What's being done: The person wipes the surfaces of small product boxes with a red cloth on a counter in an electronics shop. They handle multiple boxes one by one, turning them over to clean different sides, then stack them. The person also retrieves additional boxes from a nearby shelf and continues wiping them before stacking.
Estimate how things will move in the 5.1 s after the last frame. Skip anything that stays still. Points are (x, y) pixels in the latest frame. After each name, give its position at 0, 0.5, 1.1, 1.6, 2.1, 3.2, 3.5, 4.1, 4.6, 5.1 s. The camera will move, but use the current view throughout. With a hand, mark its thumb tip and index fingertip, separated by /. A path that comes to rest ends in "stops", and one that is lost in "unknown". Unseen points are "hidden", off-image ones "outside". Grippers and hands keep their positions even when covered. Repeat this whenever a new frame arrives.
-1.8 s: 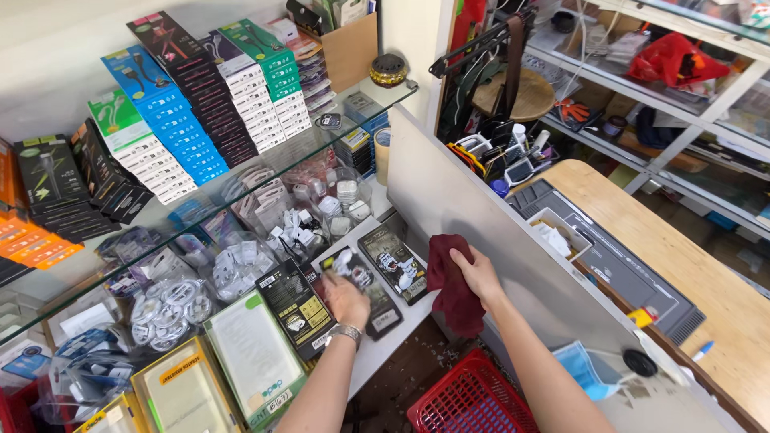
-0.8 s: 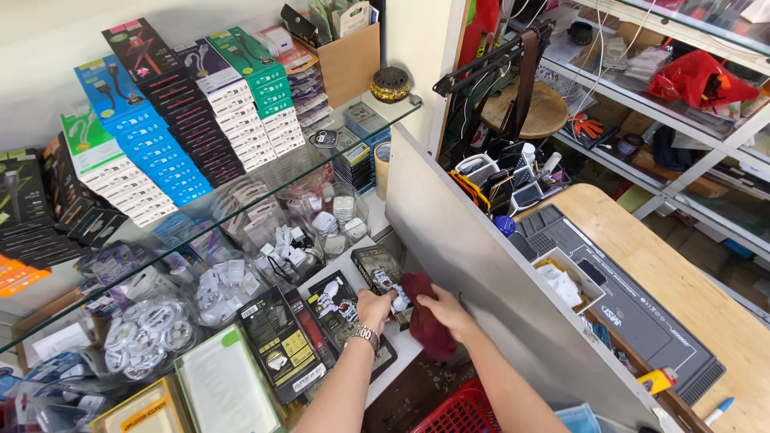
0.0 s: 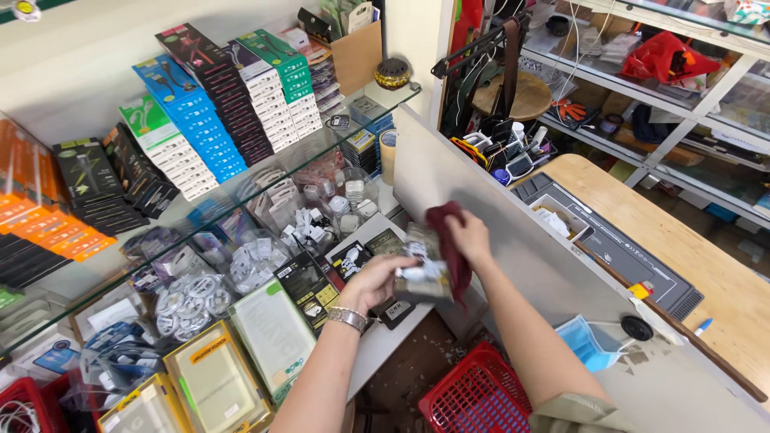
dark red cloth: (450, 247) (426, 254) (403, 265) (460, 252) (447, 273) (452, 248) (442, 229) (444, 277) (402, 247) (419, 235)
dark gorilla-print box: (422, 265) (378, 261) (404, 319) (367, 264) (366, 271) stops
dark gorilla-print box: (385, 245) (385, 245) (385, 245) (385, 245) (411, 231) (422, 213) (413, 223) (377, 249) (406, 311) (402, 290)
left hand: (410, 258)/(416, 259) (365, 251)/(380, 251) (402, 307)/(405, 300) (370, 270)/(338, 264) (409, 265)/(394, 253) (409, 236)/(405, 244) (405, 242)/(402, 241) (359, 247)/(373, 248) (392, 279)/(395, 278) (386, 290)/(386, 278)
right hand: (448, 218)/(451, 213) (435, 225)/(425, 213) (409, 265)/(412, 251) (453, 229)/(463, 222) (434, 250)/(447, 243) (445, 241)/(449, 226) (435, 236)/(442, 213) (445, 242)/(444, 235) (404, 272)/(406, 248) (418, 227)/(428, 209)

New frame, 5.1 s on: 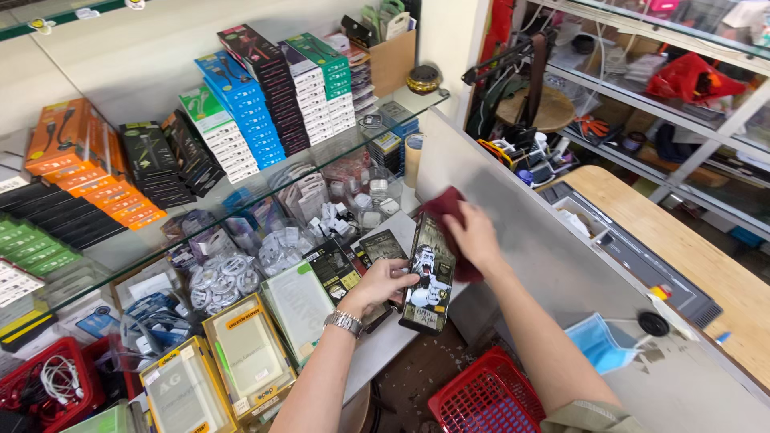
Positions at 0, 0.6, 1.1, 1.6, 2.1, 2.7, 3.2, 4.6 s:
dark red cloth: (449, 223) (456, 244) (417, 222) (357, 272) (336, 265) stops
dark gorilla-print box: (430, 274) (393, 264) (390, 260) (389, 247) (380, 261) stops
left hand: (413, 274)/(412, 265) (387, 265)/(360, 257) (373, 229)/(370, 229) (341, 244)/(335, 235) (364, 274)/(345, 261) (375, 226)/(368, 222) (408, 244)/(406, 241) outside
right hand: (446, 217)/(457, 202) (451, 215)/(453, 208) (415, 185)/(413, 184) (351, 262)/(349, 252) (389, 251)/(387, 253) (383, 219)/(390, 206) (427, 247)/(431, 234) outside

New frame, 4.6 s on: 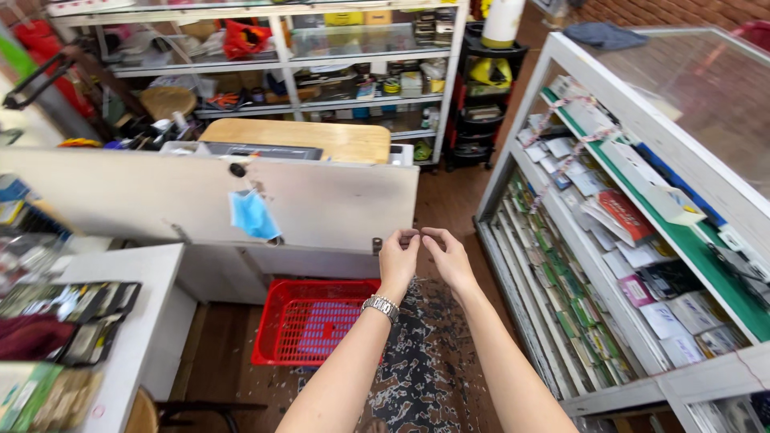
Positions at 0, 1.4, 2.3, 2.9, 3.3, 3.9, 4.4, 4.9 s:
lime green flat package: hidden hidden hidden outside outside (422, 7) (386, 46) (395, 33)
left hand: (416, 236)/(414, 235) (474, 92)/(473, 93) (421, 46)/(419, 50) (417, 52)/(417, 57) (415, 57)/(416, 61) (402, 29)/(402, 35) (393, 56)/(398, 66) (414, 17)/(413, 35)
right hand: (426, 240)/(423, 232) (486, 91)/(481, 93) (441, 41)/(441, 44) (440, 48)/(438, 52) (438, 46)/(435, 52) (440, 38)/(437, 46) (441, 36)/(438, 48) (437, 34)/(430, 45)

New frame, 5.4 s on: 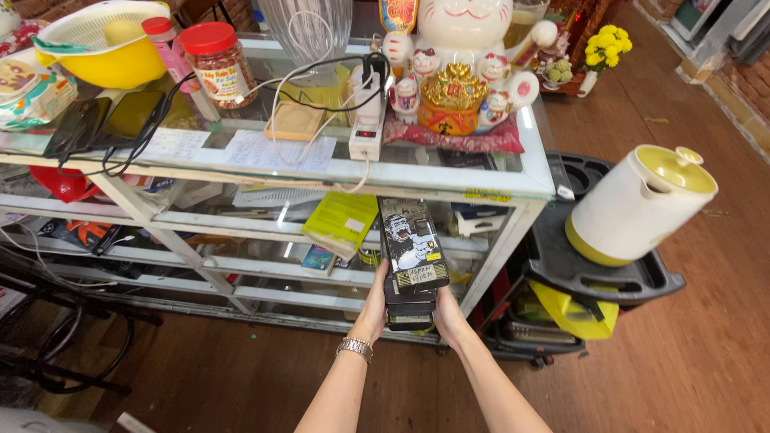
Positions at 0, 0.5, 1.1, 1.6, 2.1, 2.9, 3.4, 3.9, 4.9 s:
stack of dark boxes: (411, 259) (397, 355) outside hidden hidden hidden hidden hidden outside
left hand: (383, 262)/(401, 263) (365, 342)/(393, 330) outside outside unknown
right hand: (439, 274)/(419, 272) (438, 341)/(416, 330) outside outside unknown

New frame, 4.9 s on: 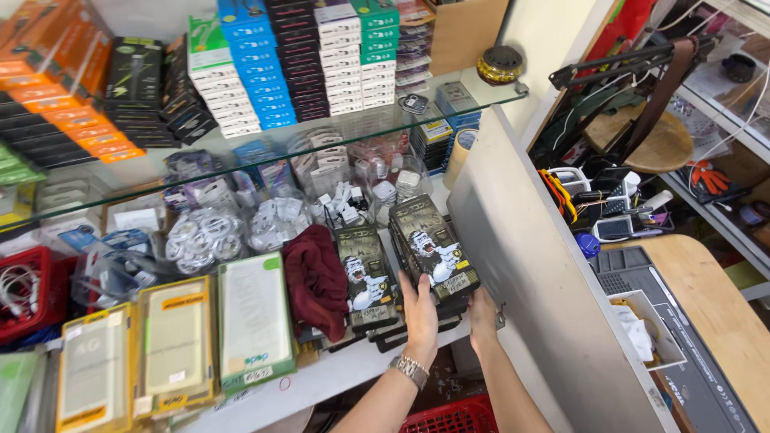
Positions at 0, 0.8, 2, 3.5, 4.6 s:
dark red cloth: (315, 281) (315, 281) (434, 251) (427, 253) (453, 285)
stack of dark boxes: (432, 255) (393, 263) stops
dark gorilla-print box: hidden (423, 258) (415, 238) (366, 301) (341, 271)
left hand: (422, 277)/(402, 272) (313, 333)/(326, 324) (403, 254)/(407, 255) (381, 263)/(387, 272) (349, 246)/(356, 253)
right hand: (475, 284)/(464, 285) (379, 309)/(385, 295) (424, 261)/(445, 235) (433, 269)/(413, 265) (468, 267)/(490, 253)

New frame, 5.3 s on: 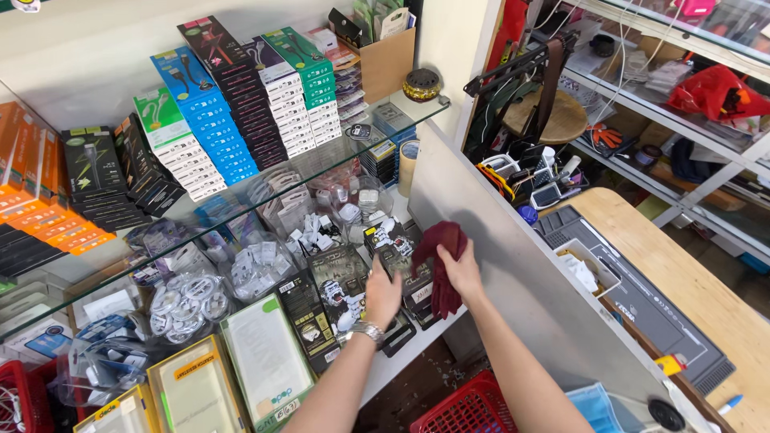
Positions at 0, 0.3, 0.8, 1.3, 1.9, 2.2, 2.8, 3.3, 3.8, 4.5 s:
dark red cloth: (439, 262) (431, 266) (426, 265) (403, 233) (405, 297) (389, 288) (418, 314) (386, 325) (362, 315) (448, 275)
dark gorilla-print box: (344, 295) (331, 283) stops
dark gorilla-print box: (392, 247) (391, 246) (395, 260) (394, 304) (360, 274) (354, 269) (365, 277) (347, 300) (339, 266) (323, 287)
left hand: (397, 269)/(373, 255) (406, 265)/(383, 271) (384, 256)/(375, 251) (379, 301)/(380, 275) (344, 277)/(342, 265) (338, 271)/(339, 259) (343, 278)/(343, 269) (334, 303)/(326, 298) (328, 262)/(318, 247) (406, 274)/(393, 272)
right hand: (440, 247)/(455, 237) (425, 252)/(437, 237) (417, 250)/(422, 235) (402, 247)/(417, 221) (405, 302)/(409, 275) (411, 304)/(406, 279) (418, 284)/(413, 276) (380, 285)/(372, 293) (362, 276)/(353, 282) (444, 250)/(459, 239)

